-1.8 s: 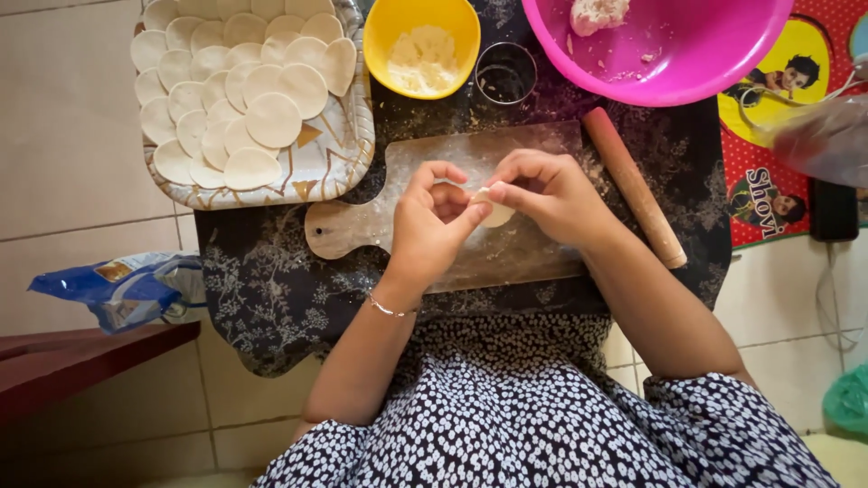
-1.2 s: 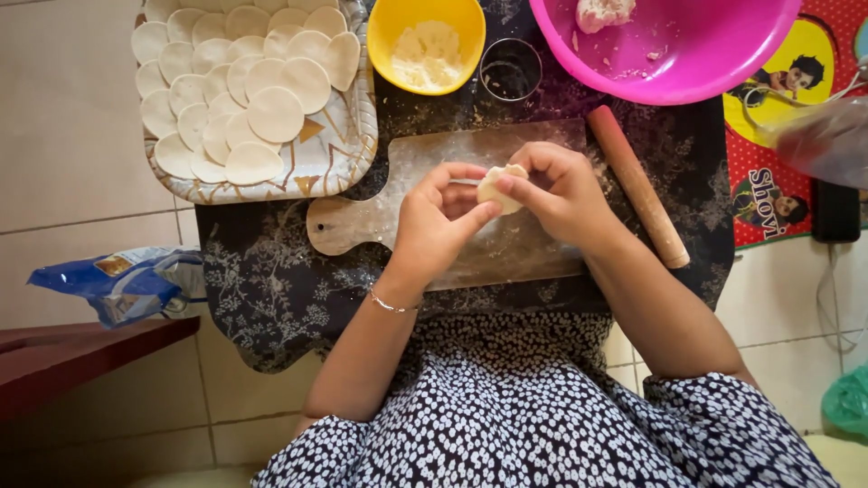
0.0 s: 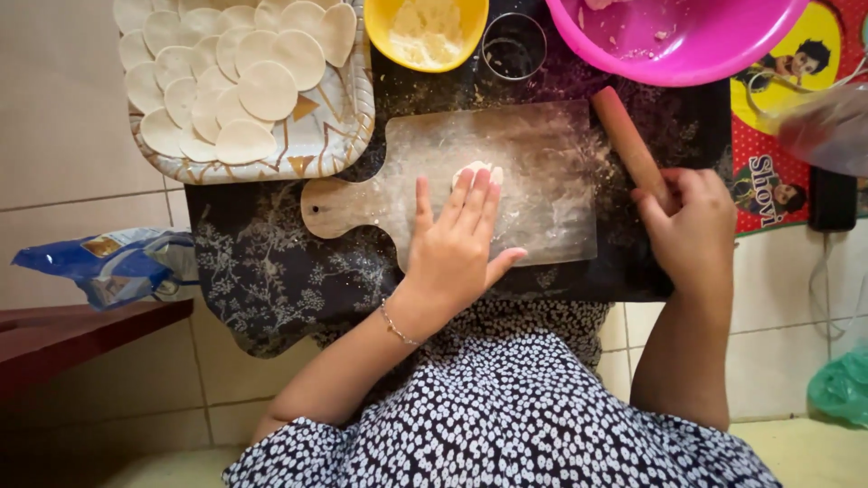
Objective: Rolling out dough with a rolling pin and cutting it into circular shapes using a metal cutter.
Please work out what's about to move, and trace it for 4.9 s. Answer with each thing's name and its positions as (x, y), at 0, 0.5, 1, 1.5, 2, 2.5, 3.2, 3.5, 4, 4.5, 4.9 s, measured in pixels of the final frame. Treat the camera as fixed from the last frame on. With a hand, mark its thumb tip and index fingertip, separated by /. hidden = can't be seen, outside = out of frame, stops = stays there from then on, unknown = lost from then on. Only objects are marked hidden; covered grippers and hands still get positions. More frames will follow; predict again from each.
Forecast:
wooden rolling pin: (642, 165) (490, 184) (471, 175) (472, 184) (473, 181) (476, 188) (474, 200) (476, 175) (483, 190) (483, 156) (480, 162)
left hand: (524, 249)/(495, 181) (442, 192)/(415, 129) (425, 142)/(380, 79) (439, 165)/(402, 104) (435, 158)/(399, 97) (438, 168)/(406, 108) (447, 194)/(408, 135) (445, 137)/(407, 80) (428, 148)/(406, 73) (445, 64)/(386, 8) (449, 84)/(391, 25)
right hand: (642, 194)/(663, 183) (534, 209)/(529, 175) (508, 135)/(533, 86) (514, 152)/(537, 98) (516, 147)/(543, 95) (513, 152)/(546, 96) (509, 180)/(533, 122) (516, 128)/(548, 80) (540, 152)/(564, 97) (526, 82)/(547, 48) (517, 106)/(554, 52)

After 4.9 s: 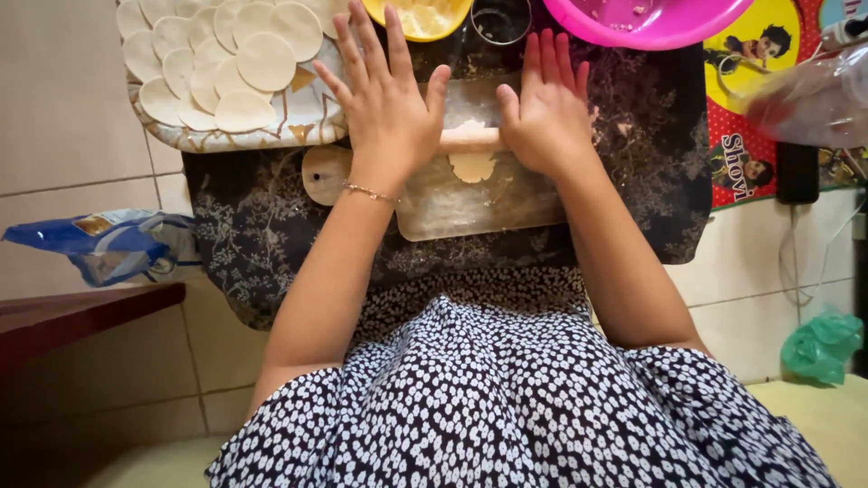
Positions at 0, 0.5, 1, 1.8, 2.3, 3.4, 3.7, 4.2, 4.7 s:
small piece of dough: (472, 156) (472, 156) (472, 156) (477, 161) (480, 161) (481, 163) (482, 164) (450, 105) (572, 146)
wooden rolling pin: (473, 140) (474, 153) (475, 177) (571, 118) (554, 114) (551, 110) (552, 110) (553, 112) (635, 89)
left hand: (441, 65)/(386, 7) (443, 107)/(407, 37) (441, 154)/(415, 88) (464, 144)/(457, 114) (467, 140)/(454, 135) (459, 159)/(462, 155) (459, 162)/(452, 161) (441, 108)/(443, 103) (558, 128)/(563, 128)
right hand: (507, 88)/(540, 37) (506, 113)/(530, 67) (504, 151)/(527, 100) (597, 158)/(610, 135) (575, 151)/(592, 126) (574, 148)/(590, 124) (572, 149)/(590, 124) (574, 148)/(591, 123) (654, 148)/(675, 119)

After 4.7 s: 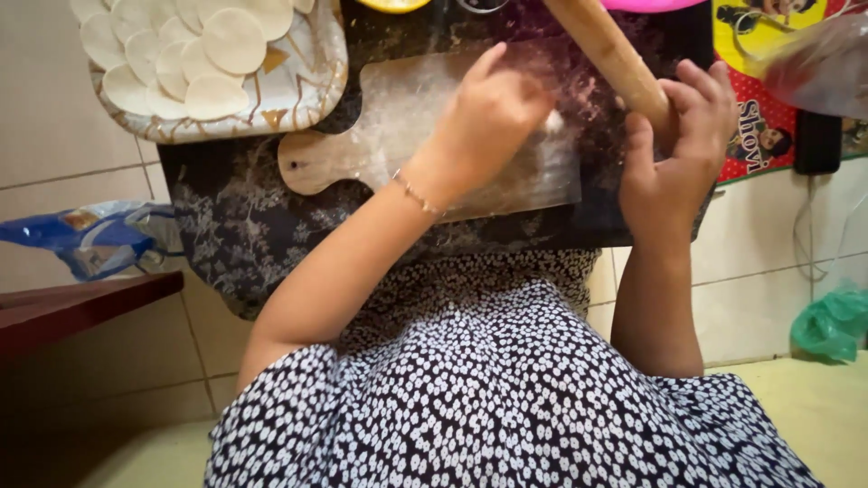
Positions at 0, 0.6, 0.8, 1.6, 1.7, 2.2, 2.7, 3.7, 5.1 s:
small piece of dough: (551, 122) (461, 153) stops
wooden rolling pin: (613, 57) (467, 134) (461, 147) (461, 153) (461, 162) (465, 180) (462, 131) (464, 164) (463, 130)
left hand: (537, 103)/(543, 103) (364, 95)/(380, 72) (428, 76)/(402, 41) (434, 100)/(385, 35) (431, 113)/(389, 45) (432, 152)/(396, 91) (416, 55)/outside (430, 132)/(390, 62) (423, 70)/(377, 0)
right hand: (636, 121)/(656, 89) (520, 156)/(523, 129) (491, 163)/(498, 130) (498, 131)/(521, 77) (497, 141)/(519, 85) (494, 180)/(519, 123) (500, 79)/(534, 26) (499, 148)/(530, 89) (495, 89)/(527, 31)

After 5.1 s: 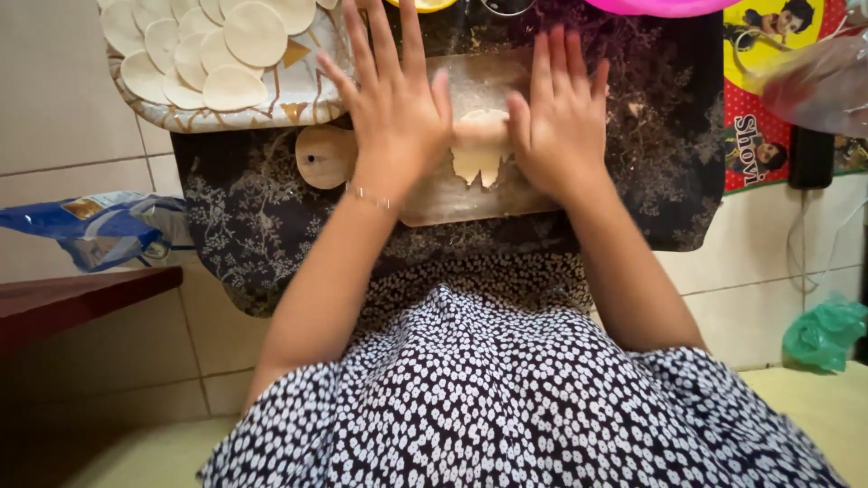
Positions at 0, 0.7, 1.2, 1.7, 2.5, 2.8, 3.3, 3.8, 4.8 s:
wooden rolling pin: (480, 131) (479, 150) (481, 129) (479, 180) (577, 80) stops
left hand: (443, 70)/outside (438, 118)/(406, 42) (450, 78)/(410, 3) (448, 161)/(416, 97) (469, 132)/(469, 120) (470, 128)/(469, 127) (453, 110)/(463, 99) (433, 100)/(445, 86) (464, 166)/(450, 142)
right hand: (515, 91)/(548, 36) (512, 133)/(539, 73) (511, 99)/(541, 44) (510, 199)/(520, 168) (497, 141)/(518, 105) (494, 146)/(508, 128) (495, 138)/(511, 129) (501, 151)/(515, 146) (493, 136)/(516, 161)

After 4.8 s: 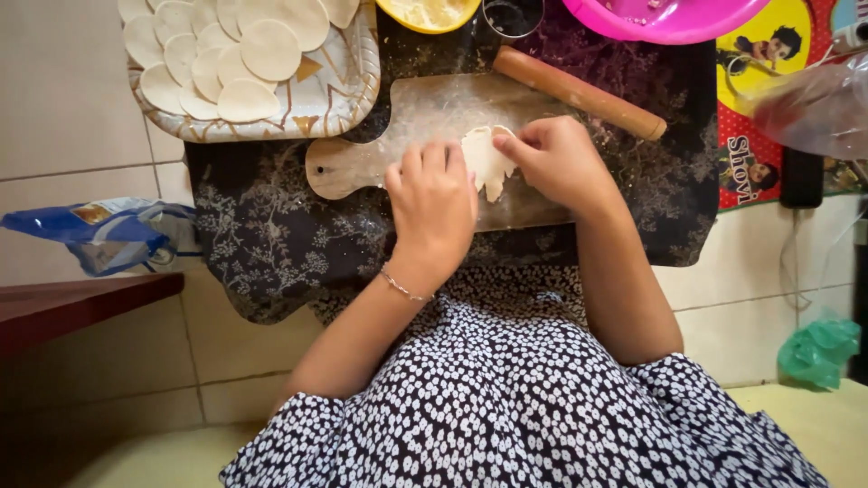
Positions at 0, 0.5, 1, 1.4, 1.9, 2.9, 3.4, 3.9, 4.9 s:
left hand: (470, 176)/(456, 153) (464, 156)/(454, 154) (469, 154)/(456, 126) (470, 158)/(444, 122) (468, 163)/(449, 127) (470, 168)/(450, 131) (479, 144)/(477, 142) (455, 139)/(465, 121) (438, 129)/(443, 126)
right hand: (498, 147)/(520, 171) (507, 145)/(515, 163) (509, 146)/(515, 165) (511, 144)/(516, 164) (512, 145)/(516, 163) (503, 155)/(514, 157) (501, 154)/(513, 144) (495, 155)/(501, 139) (483, 165)/(507, 159)

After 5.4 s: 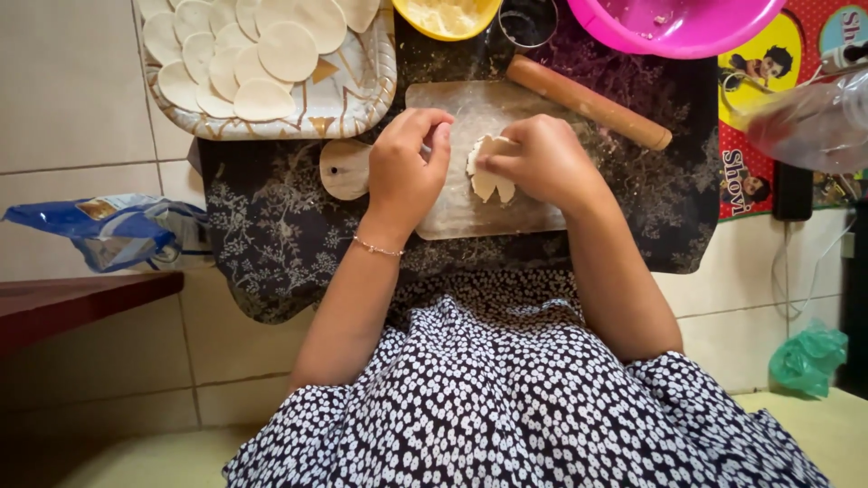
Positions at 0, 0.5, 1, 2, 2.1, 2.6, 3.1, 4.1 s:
small piece of dough: (491, 168) (490, 172) (497, 169) (481, 119) (479, 119) (421, 136) (388, 153) (412, 153)
round metal cutter: (528, 20) (528, 20) (528, 20) (528, 20) (528, 20) (528, 22) (532, 13) (492, 140)
left hand: (448, 127)/(454, 124) (454, 139)/(461, 128) (480, 182)/(471, 174) (454, 129)/(461, 112) (447, 127)/(454, 108) (412, 119)/(425, 92) (367, 101)/(387, 141) (399, 110)/(423, 113)
right hand: (485, 168)/(502, 163) (498, 180)/(498, 165) (496, 184)/(496, 175) (490, 111)/(494, 89) (490, 116)/(496, 89) (521, 54)/(531, 45) (520, 72)/(530, 30) (461, 173)/(482, 94)

